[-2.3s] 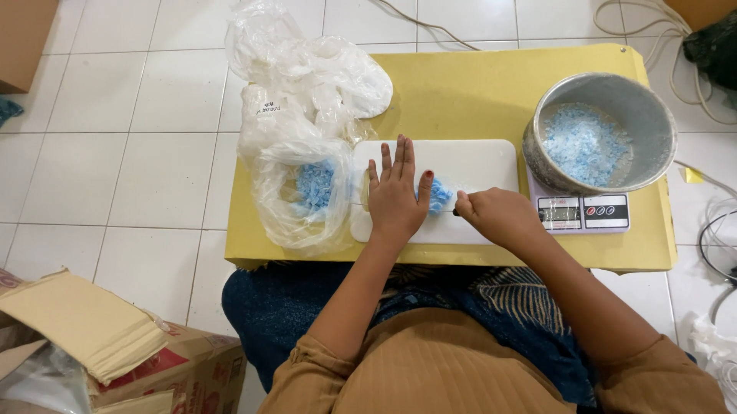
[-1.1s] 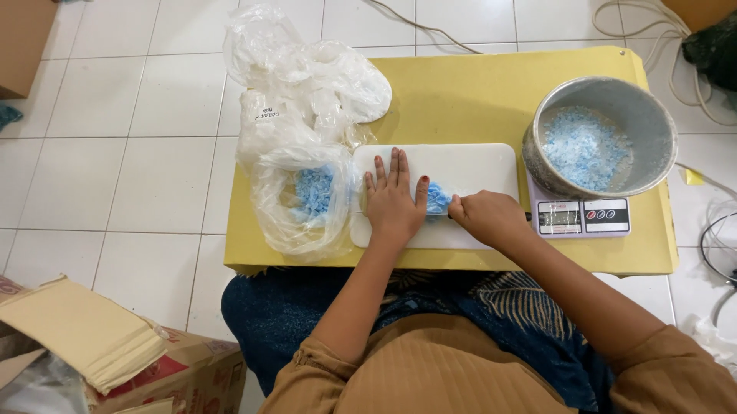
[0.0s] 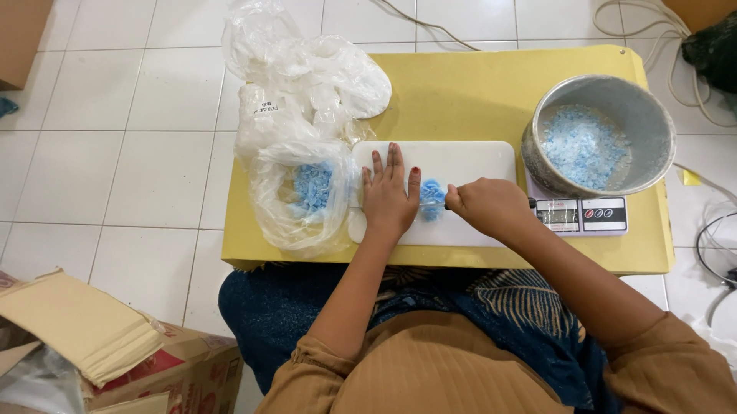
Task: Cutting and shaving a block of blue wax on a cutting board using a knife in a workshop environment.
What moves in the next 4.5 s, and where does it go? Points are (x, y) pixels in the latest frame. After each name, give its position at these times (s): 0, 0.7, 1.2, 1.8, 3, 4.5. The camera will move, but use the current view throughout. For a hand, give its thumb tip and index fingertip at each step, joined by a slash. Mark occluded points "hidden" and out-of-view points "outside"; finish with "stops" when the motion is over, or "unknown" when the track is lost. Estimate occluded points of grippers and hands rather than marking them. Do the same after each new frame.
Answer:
right hand: (452, 188)/(468, 214) (451, 194)/(466, 221) (447, 189)/(464, 215) (443, 200)/(460, 221) (446, 198)/(458, 222) (447, 193)/(460, 215)

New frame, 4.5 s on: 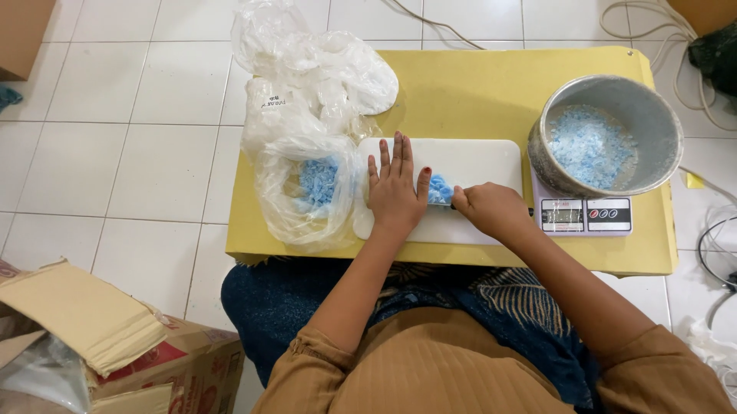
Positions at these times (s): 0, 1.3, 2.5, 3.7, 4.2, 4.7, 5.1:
left hand: (430, 169)/(408, 140) (430, 166)/(414, 138) (315, 162)/(328, 160) (322, 180)/(319, 167) (320, 190)/(313, 166) (314, 192)/(304, 154) (309, 190)/(303, 167)
right hand: (455, 190)/(466, 212) (457, 184)/(468, 214) (468, 193)/(477, 230) stops

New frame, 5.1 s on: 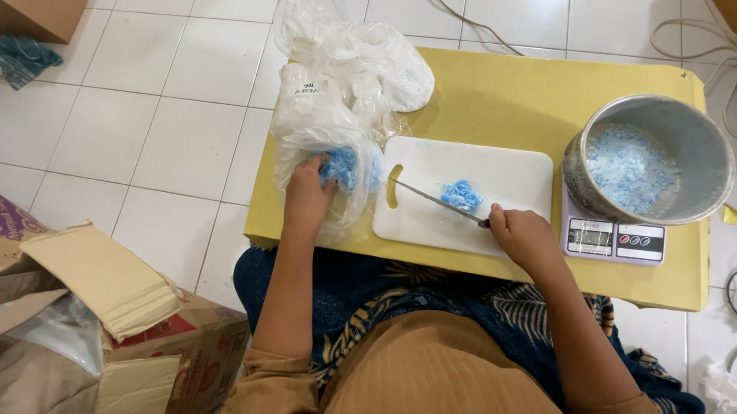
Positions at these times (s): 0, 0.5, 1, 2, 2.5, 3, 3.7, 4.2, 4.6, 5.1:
kitchen knife with black handle: (470, 216) (470, 216) (470, 216) (470, 217) (475, 227) (484, 210) (484, 211) (475, 214) stops
small blue wax chunk: hidden hidden hidden hidden (338, 180) (446, 216) (451, 214) stops
left hand: (331, 181)/(328, 157) (334, 186)/(327, 169) (319, 194)/(331, 176) (334, 191)/(328, 179) (347, 177)/(346, 167) (450, 224)/(446, 211) (457, 221)/(447, 211) (455, 190)/(453, 180) (463, 169)/(446, 134) (462, 168)/(444, 135)
right hand: (494, 207)/(499, 238) (495, 208)/(500, 240) (495, 209)/(500, 240) (495, 211)/(498, 239) (497, 217)/(502, 246) (510, 207)/(508, 245) (507, 201)/(509, 244) (492, 199)/(495, 226) (489, 199)/(494, 223) (491, 199)/(497, 228)

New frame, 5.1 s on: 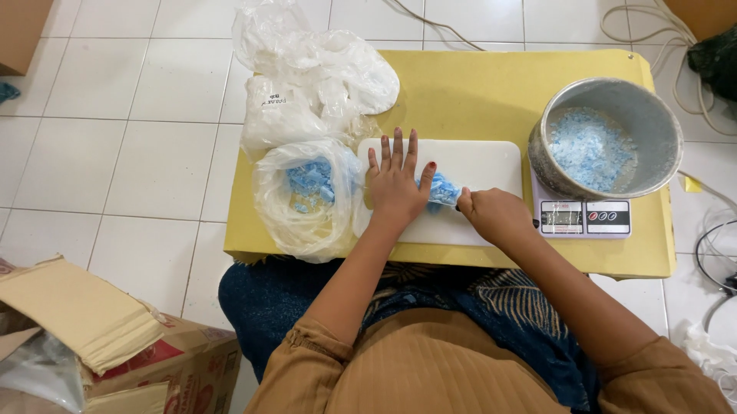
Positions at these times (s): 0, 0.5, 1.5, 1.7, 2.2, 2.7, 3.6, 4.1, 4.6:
right hand: (465, 191)/(475, 219) (462, 189)/(470, 217) (460, 194)/(468, 221) (457, 199)/(463, 228) (465, 198)/(475, 225) stops

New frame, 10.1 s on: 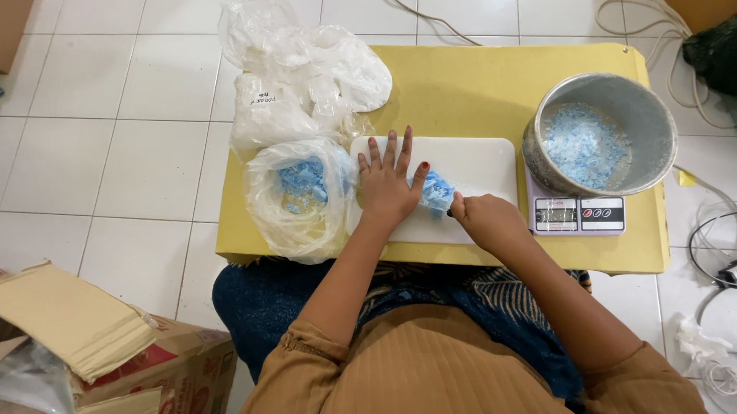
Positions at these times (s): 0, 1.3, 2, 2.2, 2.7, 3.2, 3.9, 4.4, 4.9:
kitchen knife with black handle: (443, 210) (444, 212) (443, 223) (447, 214) (452, 198) (449, 202) stops
small blue wax chunk: hidden hidden (379, 213) (378, 213) (422, 212) (428, 204) stops
left hand: (428, 163)/(409, 130) (427, 164)/(408, 131) (369, 185)/(380, 185) (367, 216)/(381, 210) (434, 215)/(427, 188) (435, 213)/(425, 197) (436, 216)/(430, 207) (422, 169)/(423, 144) (431, 163)/(412, 128)
right hand: (454, 194)/(465, 223) (456, 198)/(466, 225) (455, 210)/(470, 251) (458, 200)/(474, 241) (467, 185)/(474, 231) (461, 189)/(472, 231) (458, 189)/(461, 217) (446, 195)/(462, 216) (458, 187)/(472, 212)

